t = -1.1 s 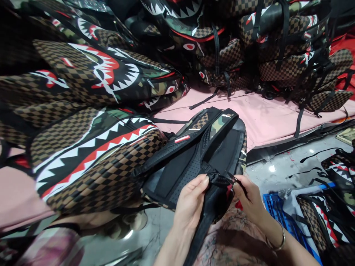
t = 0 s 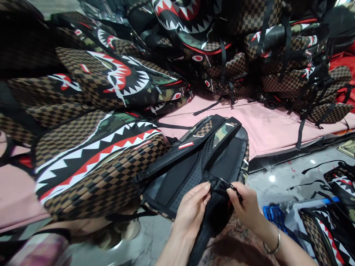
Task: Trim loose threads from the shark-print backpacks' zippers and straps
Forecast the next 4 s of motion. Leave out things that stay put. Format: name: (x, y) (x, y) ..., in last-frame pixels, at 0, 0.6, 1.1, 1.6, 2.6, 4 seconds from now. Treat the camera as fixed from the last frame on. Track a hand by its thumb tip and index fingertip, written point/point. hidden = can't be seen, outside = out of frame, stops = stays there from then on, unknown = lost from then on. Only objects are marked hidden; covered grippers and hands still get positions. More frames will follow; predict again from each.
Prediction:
checkered camo shark-print backpack: (197, 164) (196, 167) (196, 167) (196, 168) (194, 168) (191, 170)
red and black thread snips: (234, 190) (231, 194) (228, 194) (215, 195) (225, 194) (233, 189)
left hand: (213, 186)/(211, 184) (215, 187)/(214, 190) (214, 187)/(212, 190) (213, 185)/(212, 186) (211, 181)/(210, 188) (213, 192)/(214, 192)
right hand: (228, 191)/(227, 197) (229, 194)/(227, 203) (225, 196)/(225, 206) (216, 191)/(209, 188) (226, 198)/(225, 189) (227, 196)/(231, 193)

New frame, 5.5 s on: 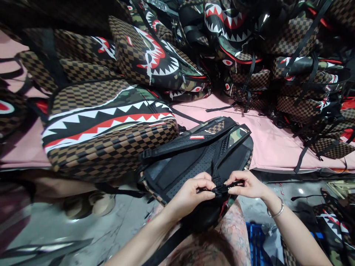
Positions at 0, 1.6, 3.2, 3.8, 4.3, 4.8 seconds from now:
checkered camo shark-print backpack: (199, 163) (201, 165) (213, 159) (217, 153) (218, 152) (218, 150)
red and black thread snips: (233, 185) (248, 188) hidden (235, 133) (230, 132) (230, 124)
left hand: (217, 195)/(216, 198) (187, 171)/(194, 161) (218, 126)/(220, 128) (225, 124)/(225, 127) (223, 124)/(223, 127) (222, 118)/(222, 119)
right hand: (228, 192)/(226, 188) (242, 192)/(241, 196) unknown

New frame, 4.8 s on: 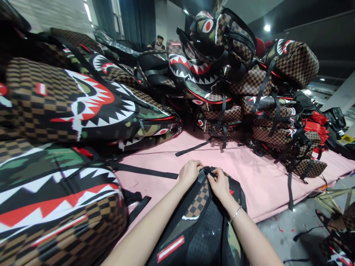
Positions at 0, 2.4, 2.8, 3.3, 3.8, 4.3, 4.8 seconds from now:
checkered camo shark-print backpack: (200, 220) (226, 225) (233, 235) outside hidden hidden outside
red and black thread snips: (212, 175) outside outside outside outside outside outside
right hand: (210, 176)/(212, 174) outside outside outside unknown

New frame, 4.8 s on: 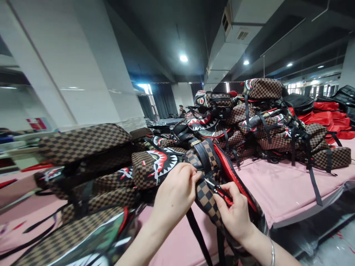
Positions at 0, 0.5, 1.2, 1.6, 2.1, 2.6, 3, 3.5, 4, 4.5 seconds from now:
checkered camo shark-print backpack: (225, 196) (226, 191) (230, 192) (231, 191) (231, 193) (231, 192) (230, 193) (228, 188) (227, 193) (207, 200)
red and black thread snips: (221, 192) (226, 191) (230, 189) (227, 193) (223, 189) (221, 190) (219, 193) (217, 207) (269, 185) (223, 166)
left hand: (198, 173)/(195, 181) (193, 175)/(199, 172) (200, 175)/(204, 171) (206, 179)/(208, 178) (209, 176)/(208, 180) (205, 176)/(206, 181) (206, 175)/(207, 180) (197, 146)/(206, 145) (198, 173)/(194, 169) (192, 180)/(186, 161)
right hand: (218, 197)/(219, 192) (223, 194)/(223, 192) (226, 192)/(227, 190) (227, 189)/(228, 188) (220, 192)/(221, 190) (221, 194)/(219, 193) (218, 197)/(218, 196) (209, 216)/(218, 202) (260, 183)/(264, 181) (221, 170)/(223, 165)

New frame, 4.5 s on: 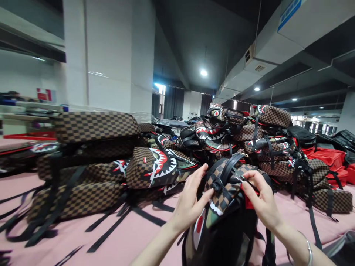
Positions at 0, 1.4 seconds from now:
checkered camo shark-print backpack: (225, 214) (219, 219)
red and black thread snips: (245, 182) (234, 193)
left hand: (210, 190)/(208, 170) (218, 192)/(217, 195)
right hand: (244, 185)/(244, 181) (238, 202)/(238, 195)

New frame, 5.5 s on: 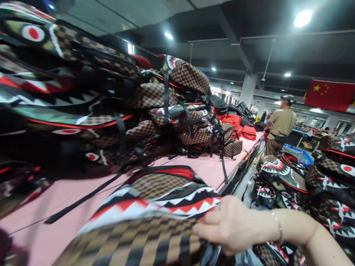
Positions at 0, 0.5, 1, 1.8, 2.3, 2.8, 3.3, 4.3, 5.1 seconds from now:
checkered camo shark-print backpack: (153, 222) outside outside outside outside outside outside outside outside
red and black thread snips: (204, 219) (227, 236) (220, 253) outside outside outside outside (207, 242) (198, 256)
right hand: (209, 243)/(200, 238) (226, 231)/(222, 236) (221, 254)/(218, 257) outside (210, 265)/outside outside outside (209, 242)/(206, 242) (200, 254)/(197, 254)

